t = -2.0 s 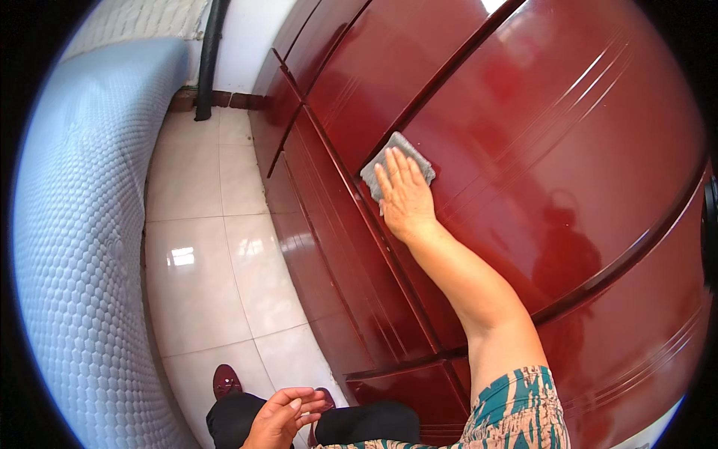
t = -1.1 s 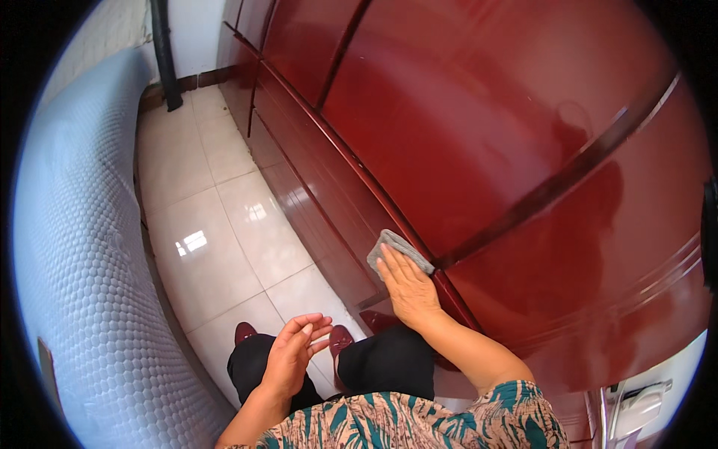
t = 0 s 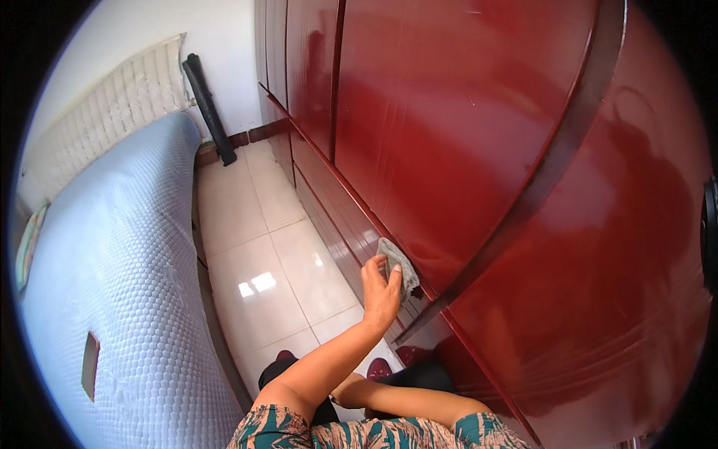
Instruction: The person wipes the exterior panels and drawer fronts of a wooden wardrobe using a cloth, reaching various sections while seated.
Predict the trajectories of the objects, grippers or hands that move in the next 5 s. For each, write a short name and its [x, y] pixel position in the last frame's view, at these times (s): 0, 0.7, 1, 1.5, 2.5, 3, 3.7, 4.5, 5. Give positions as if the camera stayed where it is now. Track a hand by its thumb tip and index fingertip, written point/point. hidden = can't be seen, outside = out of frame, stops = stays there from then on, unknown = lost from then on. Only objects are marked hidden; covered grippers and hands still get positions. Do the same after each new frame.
gray cleaning cloth: [397, 267] [332, 186] [403, 300] [350, 227] [382, 286] [333, 223] [339, 281] [358, 286] [384, 333]
left hand: [396, 266]/[382, 257] [330, 188]/[322, 183] [402, 300]/[381, 282] [353, 227]/[341, 222] [388, 290]/[371, 284] [330, 214]/[342, 215] [335, 276]/[339, 276] [359, 283]/[361, 283] [376, 320]/[387, 322]
right hand: [330, 396]/[328, 392] [323, 396]/[326, 397] [321, 408]/[311, 406] [323, 409]/[324, 406] [321, 415]/[312, 408] [325, 407]/[320, 402] [331, 411]/[330, 408] [329, 410]/[328, 405] [331, 417]/[328, 415]

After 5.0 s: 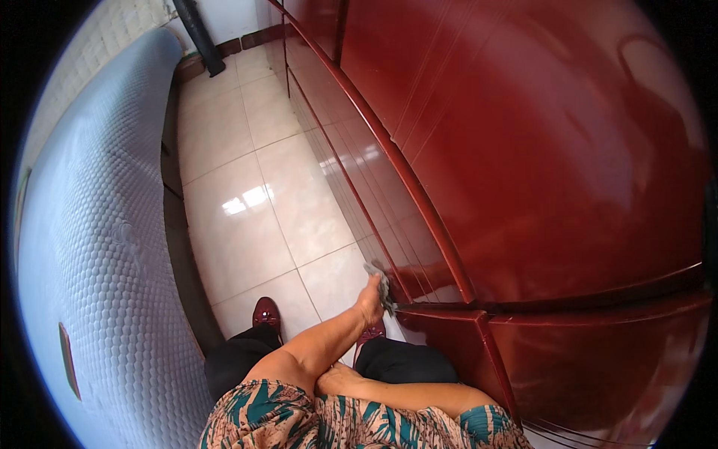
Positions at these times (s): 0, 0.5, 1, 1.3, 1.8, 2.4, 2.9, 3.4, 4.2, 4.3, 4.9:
gray cleaning cloth: [381, 285] [341, 197] [391, 278] [364, 229] [380, 256] [333, 109] [408, 248] [334, 135] [364, 181] [343, 159] [390, 279]
left hand: [374, 269]/[386, 270] [334, 182]/[345, 184] [398, 283]/[381, 271] [361, 226]/[362, 225] [385, 265]/[372, 253] [346, 124]/[329, 112] [439, 295]/[416, 247] [354, 151]/[332, 141] [386, 207]/[361, 176] [361, 176]/[343, 154] [407, 295]/[382, 272]
right hand: [316, 391]/[312, 385] [314, 377]/[305, 373] [317, 397]/[312, 391] [317, 385]/[317, 379] [317, 398]/[310, 387] [312, 382]/[304, 372] [313, 389]/[307, 376] [315, 378]/[307, 368] [315, 385]/[311, 371] [316, 385]/[310, 371] [315, 396]/[316, 391]

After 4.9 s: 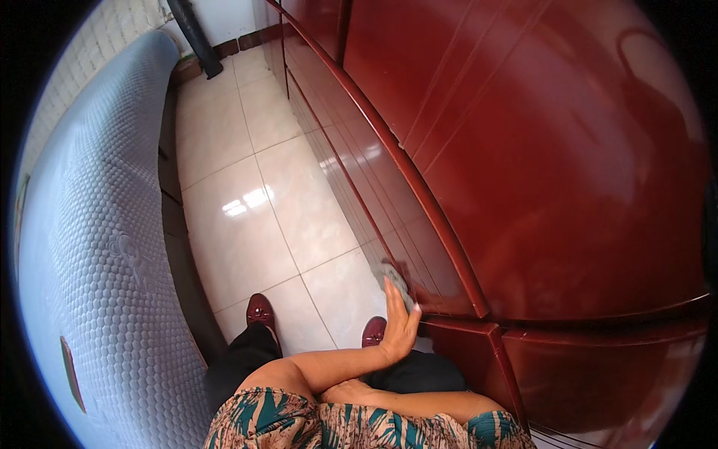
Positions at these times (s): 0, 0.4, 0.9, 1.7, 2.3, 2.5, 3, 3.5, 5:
gray cleaning cloth: [397, 285] [368, 235] [364, 246] [352, 189] [364, 170] [342, 132] [419, 253] [347, 184] [370, 256]
left hand: [415, 302]/[390, 279] [365, 234]/[367, 228] [353, 236]/[369, 240] [361, 194]/[349, 189] [405, 205]/[367, 170] [368, 148]/[341, 134] [440, 309]/[433, 271] [357, 194]/[343, 185] [358, 238]/[382, 243]
right hand: [323, 405]/[324, 398] [322, 390]/[319, 378] [325, 391]/[323, 384] [321, 390]/[316, 381] [321, 390]/[314, 378] [321, 392]/[312, 379] [320, 393]/[317, 382] [323, 394]/[316, 381] [322, 394]/[321, 383]

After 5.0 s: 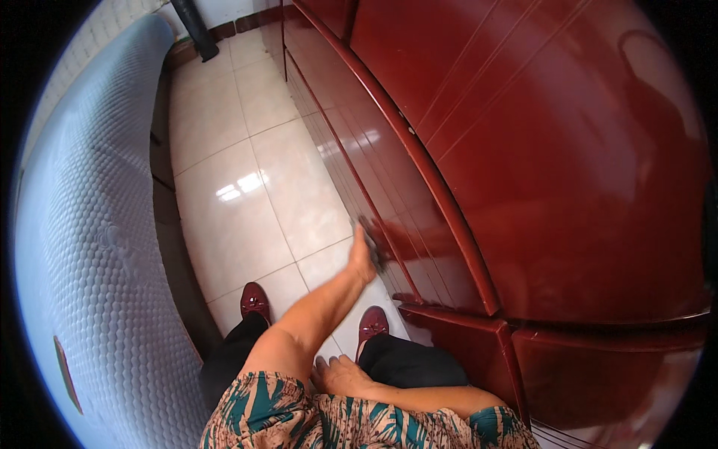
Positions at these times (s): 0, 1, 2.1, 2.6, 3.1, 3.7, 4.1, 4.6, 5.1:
gray cleaning cloth: [370, 244] [361, 187] [401, 260] [381, 335] [403, 366] [429, 387] hidden outside hidden
left hand: [359, 225]/[383, 231] [383, 204]/[359, 186] [395, 264]/[395, 247] [358, 335]/[369, 310] [376, 375]/[386, 352] [373, 376]/[384, 355] [366, 387]/[374, 369] [357, 389]/[364, 369] [352, 383]/[362, 357]
right hand: [320, 386]/[319, 375] [322, 387]/[319, 377] [316, 368]/[310, 360] [423, 350]/[398, 331] [427, 381]/[421, 361] [437, 420]/[437, 397] unknown

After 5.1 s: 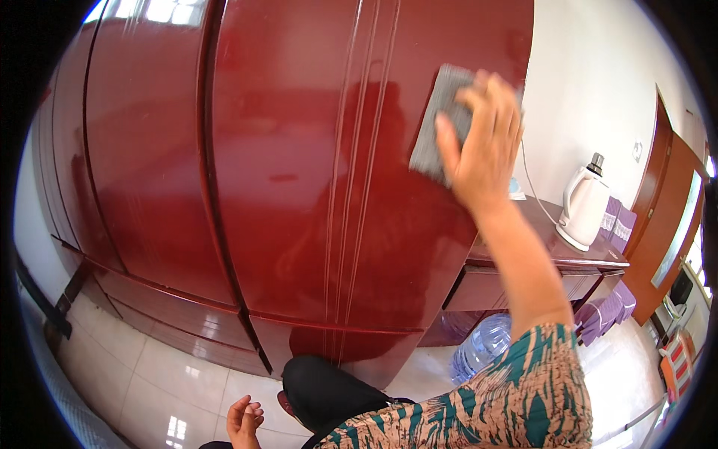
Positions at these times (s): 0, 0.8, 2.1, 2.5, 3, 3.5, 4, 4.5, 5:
gray cleaning cloth: [458, 126] [408, 241] [292, 96] [253, 261] [271, 114] [285, 289] [374, 237] [435, 195] [378, 303]
right hand: [443, 121]/[465, 99] [393, 271]/[386, 231] [262, 139]/[266, 77] [261, 287]/[227, 256] [252, 158]/[242, 104] [292, 303]/[264, 281] [361, 272]/[357, 229] [417, 219]/[432, 171] [371, 324]/[360, 298]

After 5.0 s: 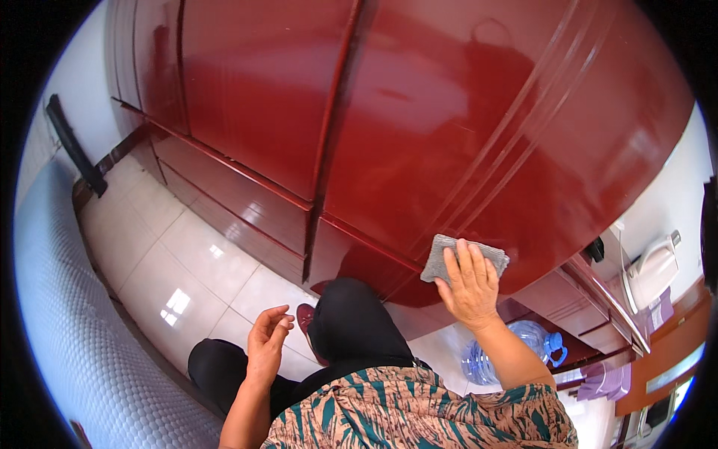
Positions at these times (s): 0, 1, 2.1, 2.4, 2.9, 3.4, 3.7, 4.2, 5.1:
gray cleaning cloth: [463, 260] [283, 140] [241, 136] [239, 125] [257, 141] [221, 252] [199, 259] [207, 277] [191, 107]
left hand: [286, 320]/[288, 309] [288, 296]/[288, 289] [309, 328]/[302, 320] [308, 325]/[303, 314] [290, 311]/[283, 297] [233, 263]/[217, 257] [199, 267]/[195, 259] [197, 281]/[201, 272] [209, 108]/[191, 104]
right hand: [444, 278]/[450, 247] [277, 163]/[262, 131] [242, 165]/[223, 135] [240, 156]/[220, 126] [263, 160]/[237, 139] [219, 250]/[210, 242] [197, 254]/[192, 248] [212, 251]/[207, 253] [241, 340]/[238, 338]

